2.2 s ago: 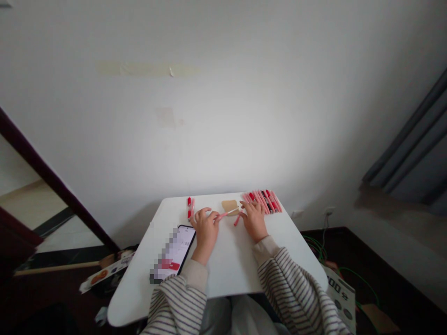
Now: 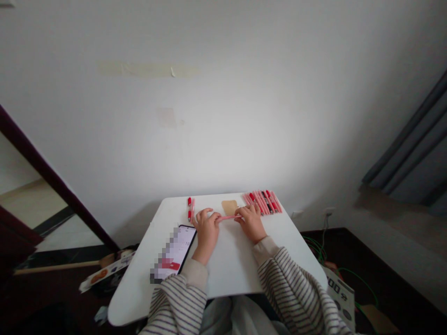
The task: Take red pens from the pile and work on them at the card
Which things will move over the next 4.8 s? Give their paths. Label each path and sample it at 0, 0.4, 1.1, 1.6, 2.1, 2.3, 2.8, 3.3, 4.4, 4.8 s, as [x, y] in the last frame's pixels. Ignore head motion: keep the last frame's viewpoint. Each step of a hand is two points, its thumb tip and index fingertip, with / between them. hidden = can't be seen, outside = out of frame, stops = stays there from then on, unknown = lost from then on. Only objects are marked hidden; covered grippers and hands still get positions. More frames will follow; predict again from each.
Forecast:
pink pen: [226, 218] [227, 217] [228, 217] [228, 217] [228, 217] [228, 217] [231, 215] [244, 218] [249, 208] [243, 208]
tan card: [229, 207] [229, 207] [229, 207] [229, 207] [229, 207] [229, 207] [229, 207] [229, 207] [227, 218] [231, 224]
left hand: [220, 218]/[221, 218] [219, 218]/[221, 218] [219, 217]/[220, 218] [219, 217]/[220, 219] [221, 217]/[221, 218] [221, 217]/[221, 218] [222, 217]/[221, 217] [229, 223]/[227, 214] [227, 227]/[229, 222] [228, 229]/[228, 221]
right hand: [235, 217]/[235, 214] [235, 215]/[236, 213] [235, 214]/[237, 211] [235, 215]/[237, 214] [236, 214]/[237, 211] [236, 215]/[237, 215] [237, 212]/[240, 207] [260, 200]/[254, 204] [255, 202]/[254, 203] [242, 208]/[243, 210]

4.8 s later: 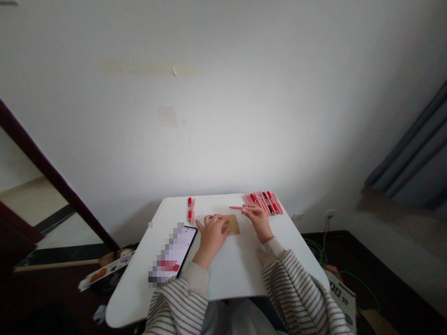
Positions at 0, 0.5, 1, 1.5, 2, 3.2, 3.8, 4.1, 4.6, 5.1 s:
pink pen: [244, 208] [246, 214] [245, 211] [246, 210] [249, 209] [254, 212] [235, 214] [232, 213] [238, 209] [264, 200]
tan card: [231, 224] [235, 229] [235, 230] [236, 229] [231, 219] [225, 211] stops
left hand: [228, 230]/[228, 222] [231, 231]/[230, 223] [232, 231]/[231, 224] [232, 231]/[231, 223] [227, 223]/[227, 216] [225, 217]/[224, 212] [227, 213]/[229, 208] [222, 212]/[224, 210] [226, 206]/[224, 199] [256, 203]/[257, 198]
right hand: [243, 208]/[244, 210] [238, 214]/[237, 214] [238, 217]/[237, 219] [239, 217]/[238, 218] [240, 210]/[239, 211] [267, 200]/[251, 207] [236, 217]/[232, 214] [240, 217]/[235, 213] [246, 213]/[242, 210] [268, 204]/[267, 201]

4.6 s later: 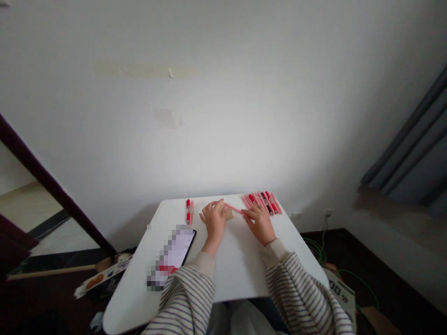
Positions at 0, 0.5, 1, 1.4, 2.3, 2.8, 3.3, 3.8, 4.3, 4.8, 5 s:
pink pen: [237, 210] [263, 200] [263, 201] hidden hidden hidden hidden hidden hidden hidden hidden
pink pen: [191, 211] [191, 211] [191, 211] [191, 211] [193, 208] [214, 208] [228, 215] stops
left hand: [225, 208]/[223, 200] [255, 204]/[256, 198] [257, 204]/[258, 199] [239, 205]/[238, 200] [193, 216]/[191, 216] [211, 211]/[210, 211] [225, 215]/[225, 214] [221, 217]/[223, 219] stops
right hand: [245, 214]/[241, 211] [267, 205]/[266, 201] [266, 205]/[266, 201] [261, 207]/[259, 202] [238, 217]/[235, 216] [241, 214]/[237, 207] [239, 214]/[236, 212] [241, 213]/[238, 212] [241, 213]/[240, 213] [241, 213]/[241, 211] [240, 214]/[241, 208]

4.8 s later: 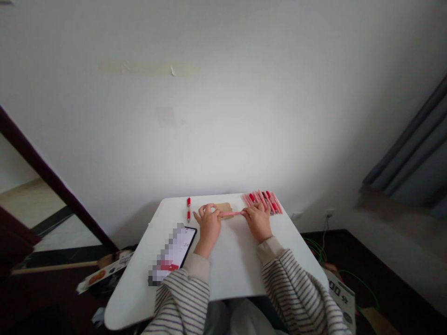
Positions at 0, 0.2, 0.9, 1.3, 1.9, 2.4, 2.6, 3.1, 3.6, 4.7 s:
pink pen grip section: hidden hidden hidden hidden [240, 213] [248, 208] [250, 207] [248, 209] [240, 217] [239, 217]
white pen refill: hidden hidden hidden hidden hidden [235, 211] [233, 210] [226, 212] [231, 212] hidden
left hand: [221, 214]/[223, 215] [221, 214]/[223, 215] [221, 214]/[223, 214] [221, 214]/[223, 215] [223, 215]/[224, 217] [220, 214]/[221, 215] [220, 215]/[220, 216] [220, 218]/[218, 215] [227, 219]/[225, 214] [231, 221]/[232, 219]
right hand: [242, 212]/[242, 210] [240, 213]/[242, 207] [240, 214]/[241, 213] [240, 215]/[240, 212] [244, 212]/[242, 211] [251, 208]/[250, 206] [253, 207]/[252, 206] [251, 209]/[251, 207] [244, 214]/[242, 214] [246, 213]/[242, 212]

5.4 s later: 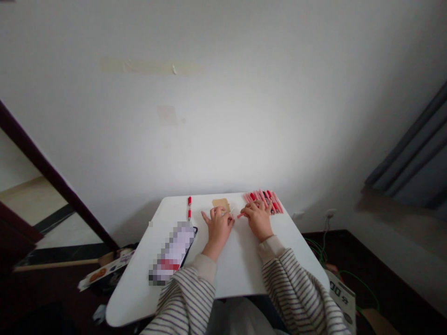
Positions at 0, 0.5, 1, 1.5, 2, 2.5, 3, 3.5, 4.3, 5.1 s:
left hand: [232, 221]/[231, 220] [232, 220]/[231, 219] [236, 221]/[235, 217] [237, 220]/[235, 219] [230, 218]/[227, 215] [228, 217]/[225, 218] [229, 219]/[226, 218] [218, 216]/[216, 217] [214, 216]/[212, 214] [217, 221]/[217, 221]

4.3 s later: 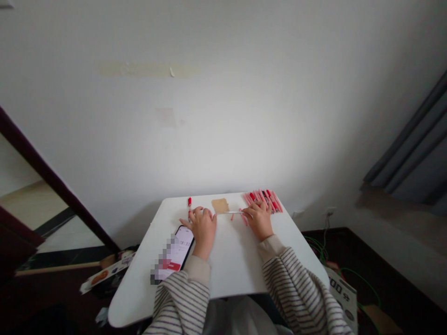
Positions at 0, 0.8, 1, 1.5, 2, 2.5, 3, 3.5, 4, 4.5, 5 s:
white pen refill: [230, 213] [237, 211] [236, 212] [230, 223] [227, 226] [229, 227] [229, 227] [225, 224] [225, 224] [225, 224] hidden
small pink pen tip: [232, 218] [232, 218] [232, 218] [232, 218] [232, 218] [232, 218] [232, 218] [232, 218] [232, 218] [233, 217] [239, 209]
left hand: [214, 216]/[212, 214] [217, 220]/[217, 221] [217, 221]/[217, 221] [214, 217]/[213, 216] [213, 216]/[212, 215] [213, 216]/[212, 215] [214, 216]/[213, 215] [216, 223]/[211, 213] [214, 227]/[209, 215] [216, 224]/[213, 213] [229, 219]/[228, 217]
right hand: [244, 212]/[242, 212] [245, 211]/[241, 211] [245, 211]/[241, 211] [236, 212]/[233, 214] [231, 215]/[225, 218] [230, 215]/[227, 218] [230, 214]/[226, 217] [239, 219]/[236, 209] [242, 222]/[240, 209] [238, 217]/[233, 218] [243, 209]/[241, 209]

